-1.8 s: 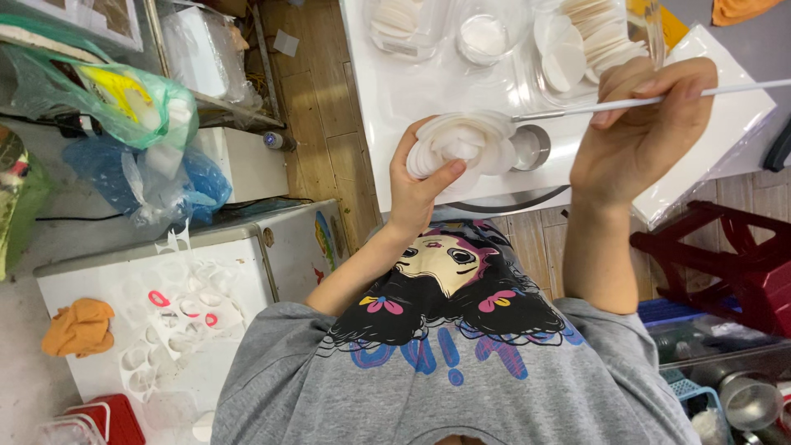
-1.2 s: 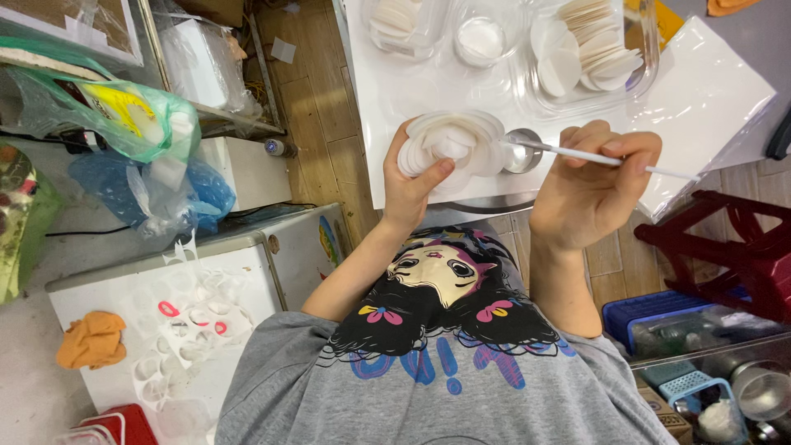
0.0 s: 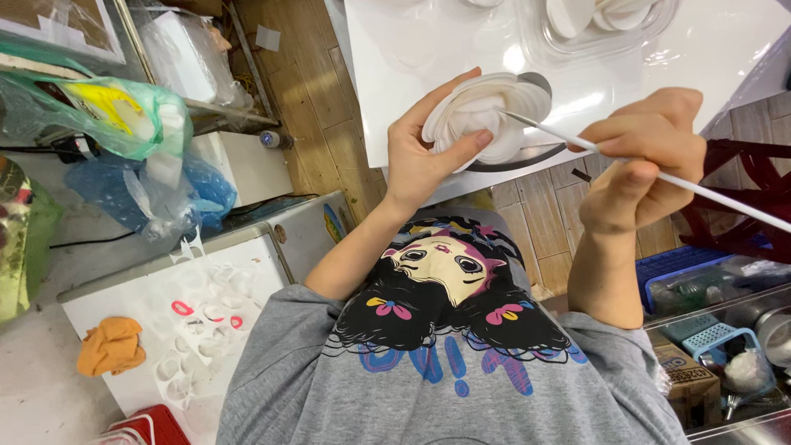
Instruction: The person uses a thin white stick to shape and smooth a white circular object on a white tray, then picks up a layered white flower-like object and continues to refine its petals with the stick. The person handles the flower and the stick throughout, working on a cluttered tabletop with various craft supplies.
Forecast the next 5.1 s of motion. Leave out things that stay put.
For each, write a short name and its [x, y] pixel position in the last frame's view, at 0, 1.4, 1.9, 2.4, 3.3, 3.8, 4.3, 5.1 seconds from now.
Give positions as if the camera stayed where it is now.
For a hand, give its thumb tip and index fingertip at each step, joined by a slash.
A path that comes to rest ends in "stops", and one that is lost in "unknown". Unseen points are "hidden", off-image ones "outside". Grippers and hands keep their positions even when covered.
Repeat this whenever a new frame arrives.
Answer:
layered white paper flower: [483, 119] [467, 110] [461, 92] [466, 107] [498, 98] [340, 145] [329, 184] [240, 338]
thin white brush stick: [649, 171] [582, 198] [488, 219] [623, 204] [662, 80] [530, 104] [444, 80] hidden
left hand: [485, 139]/[474, 76] [471, 134]/[441, 82] [459, 117]/[422, 79] [460, 130]/[447, 75] [499, 137]/[481, 52] [309, 167]/[328, 126] [305, 186]/[321, 149] [206, 364]/[213, 323]
right hand: [642, 175]/[616, 141] [556, 194]/[556, 160] [449, 214]/[465, 175] [606, 243]/[604, 184] [724, 127]/[662, 79] [519, 106]/[508, 91] [484, 65]/[450, 67] [260, 287]/[242, 292]

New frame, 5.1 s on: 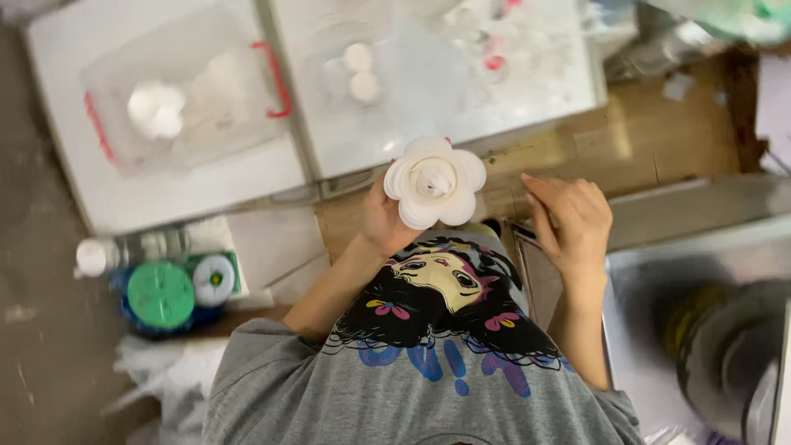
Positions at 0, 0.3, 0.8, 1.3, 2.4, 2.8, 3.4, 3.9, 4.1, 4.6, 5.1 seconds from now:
layered white paper flower: [434, 183] [429, 169] [452, 139] [534, 165] [647, 188] [662, 190] [664, 186] [655, 183] [659, 182] [726, 185] [752, 193]
left hand: [393, 162]/[435, 147] [398, 135]/[444, 131] [434, 116]/[470, 118] [521, 128]/[574, 133] [611, 128]/[690, 145] [627, 123]/[712, 147] [632, 115]/[719, 141] [623, 118]/[705, 140] [630, 115]/[712, 136] [700, 104]/outside [748, 111]/outside
right hand: [530, 194]/[527, 182] [502, 123]/[502, 110] [519, 148]/[522, 132] [626, 250]/[634, 238] outside outside outside outside outside outside outside

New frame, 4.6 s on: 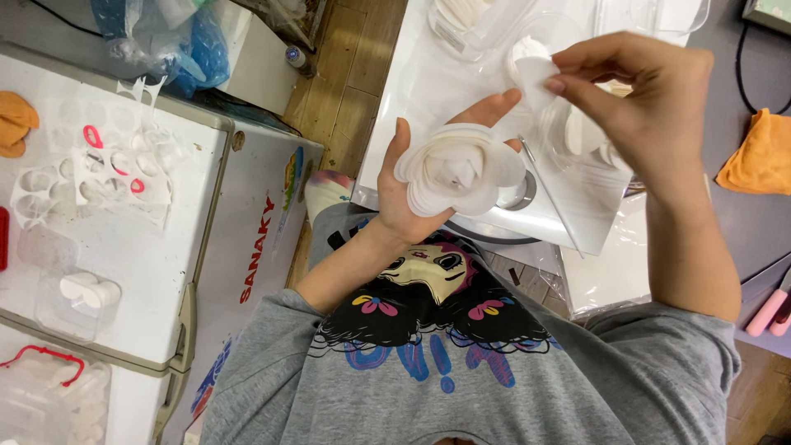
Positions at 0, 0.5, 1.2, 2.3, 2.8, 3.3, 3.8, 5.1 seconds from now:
layered white paper flower: [457, 169] [477, 168] [487, 170] [497, 163] [496, 165] [497, 172] [488, 174] [492, 178]
small white paper petal: [535, 78] [556, 87] [555, 99] [501, 156] [512, 147] [521, 138] [546, 134] [507, 175]
left hand: [391, 116]/[491, 100] [426, 110]/[521, 94] [449, 115]/[531, 111] [472, 121]/[520, 130] [479, 123]/[517, 138] [472, 128]/[520, 138] [461, 131]/[504, 140] [481, 129]/[533, 129]
right hand: [559, 85]/[566, 61] [579, 94]/[586, 80] [572, 102]/[582, 82] [526, 152]/[518, 141] [510, 177]/[491, 170] [545, 158]/[539, 136] [563, 144]/[555, 114] [519, 196]/[513, 159]

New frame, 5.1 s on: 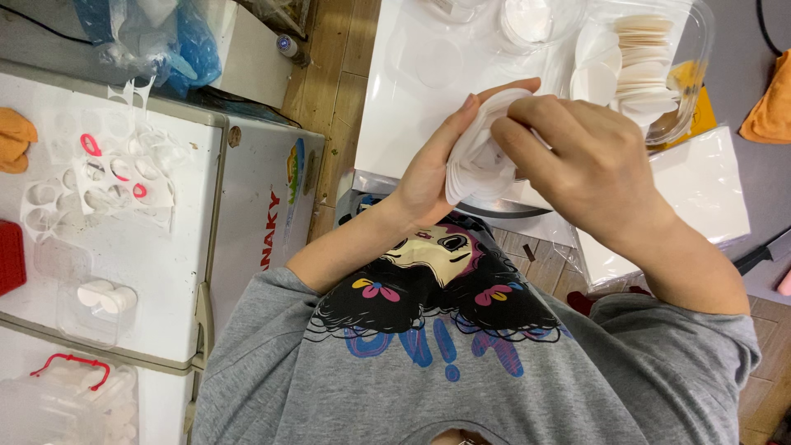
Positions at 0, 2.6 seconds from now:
layered white paper flower: [484, 148] [440, 107]
left hand: [468, 95]/[525, 92] [411, 113]/[424, 94]
right hand: [512, 164]/[502, 123] [586, 12]/[593, 11]

